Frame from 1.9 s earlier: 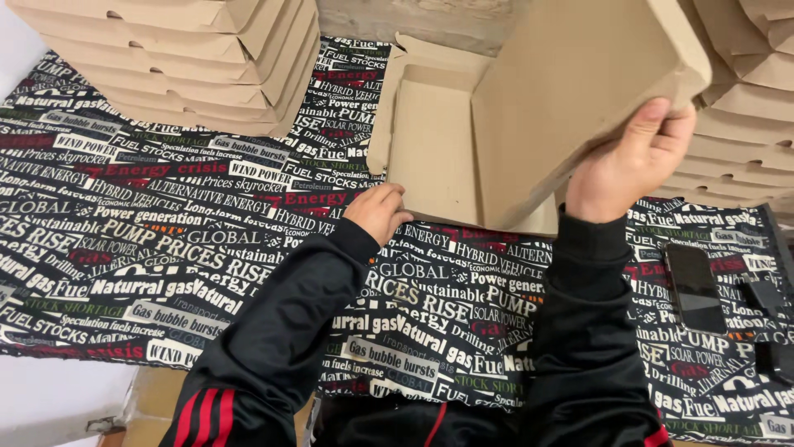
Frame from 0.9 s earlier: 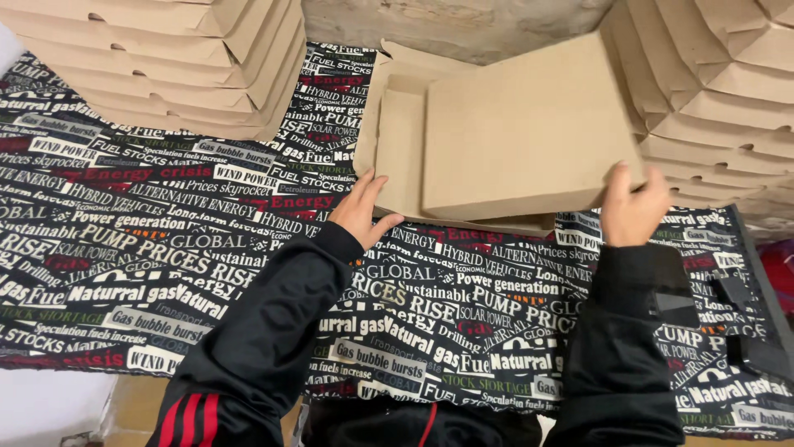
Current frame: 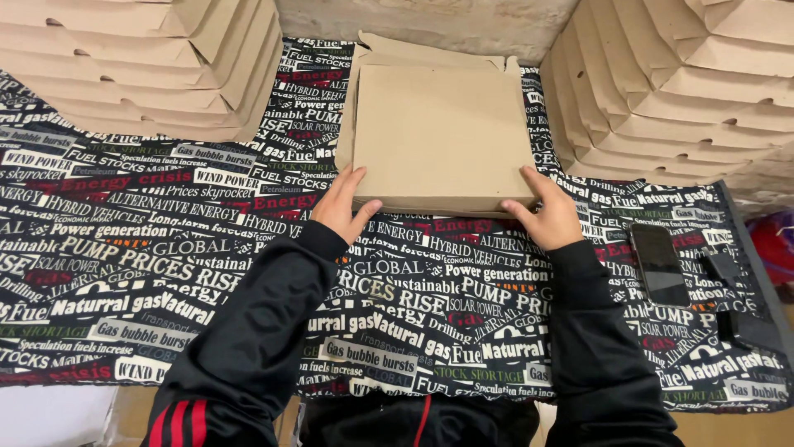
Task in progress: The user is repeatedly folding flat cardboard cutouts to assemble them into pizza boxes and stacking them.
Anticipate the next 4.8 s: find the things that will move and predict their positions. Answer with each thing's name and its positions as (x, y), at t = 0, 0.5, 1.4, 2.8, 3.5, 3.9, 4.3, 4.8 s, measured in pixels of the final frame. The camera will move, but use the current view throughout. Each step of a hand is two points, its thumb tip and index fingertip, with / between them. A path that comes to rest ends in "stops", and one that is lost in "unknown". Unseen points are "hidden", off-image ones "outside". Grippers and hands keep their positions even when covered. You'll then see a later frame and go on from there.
brown cardboard pizza box lid: (440, 134) (434, 143) (420, 125) (435, 131) outside outside outside outside
brown cardboard pizza box base: (416, 190) (430, 214) (399, 187) (401, 201) outside hidden hidden hidden
left hand: (379, 203)/(364, 170) (364, 187)/(340, 158) (425, 203)/(387, 181) (470, 226)/(434, 203) outside outside outside outside
right hand: (504, 208)/(524, 169) (509, 195)/(515, 201) (492, 208)/(491, 192) (435, 242)/(453, 209) (438, 243)/(439, 216) (436, 248)/(432, 226) (433, 249)/(429, 228) (430, 250)/(427, 235)

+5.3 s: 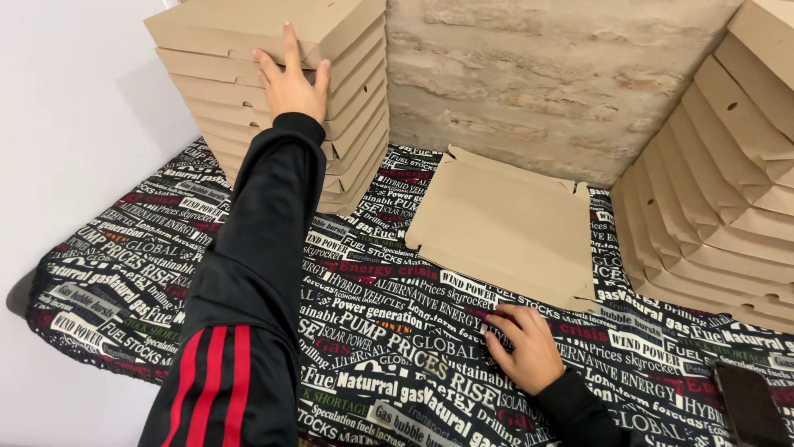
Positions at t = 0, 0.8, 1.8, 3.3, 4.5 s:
brown cardboard pizza box lid: (273, 20) (274, 67) (274, 67) hidden hidden
left hand: (329, 60)/(287, 27) (403, 242)/(418, 219) (410, 269)/(411, 269) (420, 267)/(416, 261) (404, 271)/(407, 267)
right hand: (487, 336)/(487, 322) (521, 319)/(528, 299) (536, 302)/(537, 301) (531, 313)/(532, 297) (533, 301)/(533, 289)

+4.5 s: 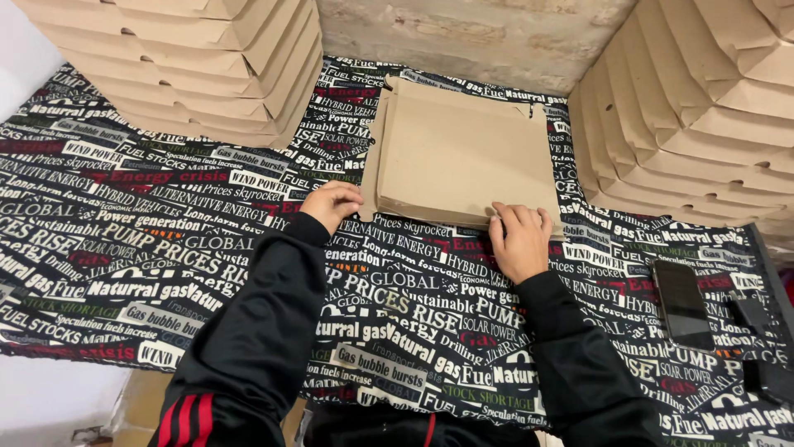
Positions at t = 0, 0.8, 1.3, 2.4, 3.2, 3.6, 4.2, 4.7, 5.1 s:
foldable cardboard pizza box cutout: (464, 155) (470, 155) (469, 156) (464, 164) (482, 158) stops
left hand: (357, 204)/(360, 199) (394, 206)/(384, 203) (359, 186)/(360, 174) (356, 187)/(362, 181) (387, 213)/(387, 209) (384, 211)/(387, 208) (386, 207)/(386, 206) (385, 201)/(381, 203) (405, 199)/(400, 193)
right hand: (494, 223)/(493, 210) (494, 220)/(493, 208) (476, 235)/(480, 223) (492, 250)/(489, 245) (467, 247)/(469, 219) (467, 245)/(472, 212) stops

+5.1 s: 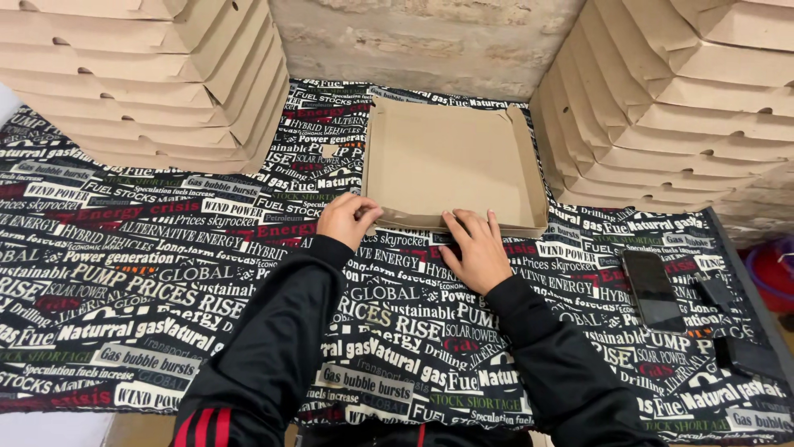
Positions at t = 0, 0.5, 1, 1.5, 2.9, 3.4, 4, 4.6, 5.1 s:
foldable cardboard pizza box cutout: (452, 165) (453, 163) (452, 164) (457, 165) (456, 167) (411, 201) (427, 178) (449, 155) (449, 155)
left hand: (378, 211)/(373, 206) (378, 205)/(373, 205) (357, 225)/(359, 220) (382, 219)/(381, 214) (368, 212)/(372, 202) (325, 206)/(338, 193) (380, 226)/(379, 223) (360, 214)/(357, 201) (368, 209)/(366, 202)
right hand: (443, 251)/(445, 217) (443, 250)/(443, 218) (443, 250)/(436, 223) (442, 250)/(438, 221) (459, 237)/(455, 231) (449, 263)/(444, 263) (428, 270)/(430, 253) (487, 232)/(481, 217) (451, 239)/(453, 210)

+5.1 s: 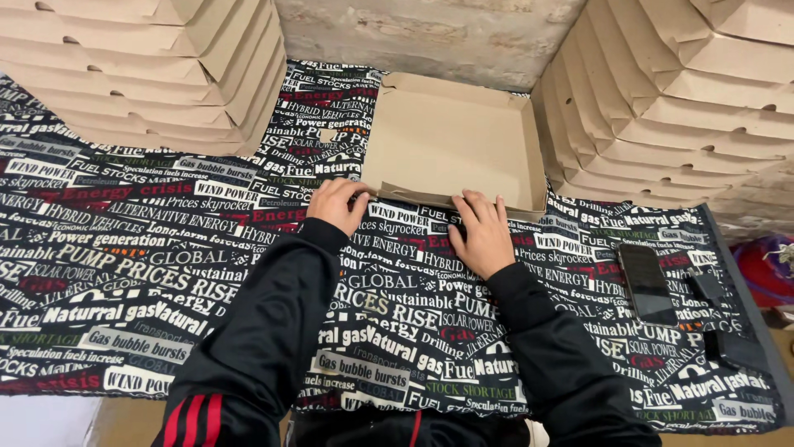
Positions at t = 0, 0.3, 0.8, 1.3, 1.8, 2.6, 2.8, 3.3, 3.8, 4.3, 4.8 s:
foldable cardboard pizza box cutout: (452, 144) (452, 145) (454, 145) (459, 146) (457, 145) (462, 147) (462, 146) (465, 146) (465, 147) (419, 192) (435, 162)
left hand: (367, 197)/(365, 190) (362, 192)/(364, 185) (363, 189)/(370, 183) (379, 195)/(391, 186) (345, 196)/(352, 187) (385, 195)/(379, 188) (387, 195)/(378, 186) (393, 194)/(387, 190) (386, 186)/(379, 185) (321, 180)/(334, 164) (369, 201)/(364, 195)
right hand: (451, 230)/(454, 200) (447, 225)/(453, 195) (448, 226)/(453, 196) (448, 228)/(453, 196) (452, 222)/(449, 203) (445, 228)/(443, 203) (445, 228)/(442, 203) (446, 228)/(443, 204) (460, 220)/(459, 205) (457, 251)/(453, 254) (439, 245)/(443, 220)

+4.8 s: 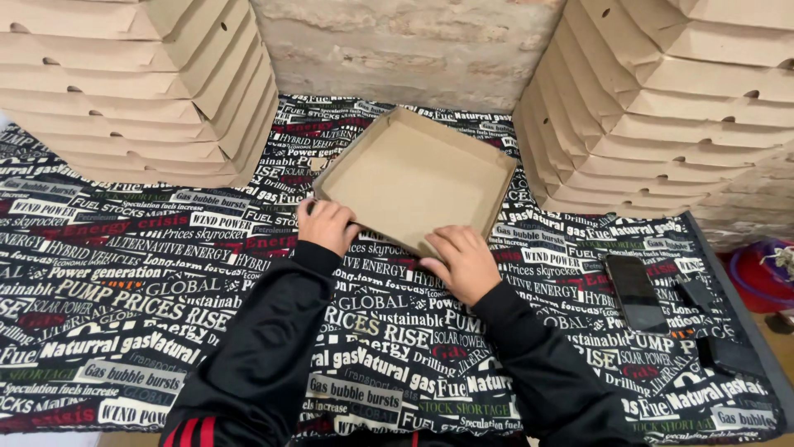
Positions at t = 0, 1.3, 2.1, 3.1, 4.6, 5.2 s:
foldable cardboard pizza box cutout: (418, 184) (436, 176) stops
left hand: (358, 225)/(352, 218) (345, 219)/(346, 216) (344, 213)/(343, 213) (344, 210)/(342, 213) (359, 213)/(363, 209) (355, 221)/(354, 218)
right hand: (425, 264)/(428, 240) (436, 260)/(432, 236) (434, 260)/(433, 230) (436, 257)/(431, 232) (432, 258)/(427, 230) (434, 235)/(440, 238)

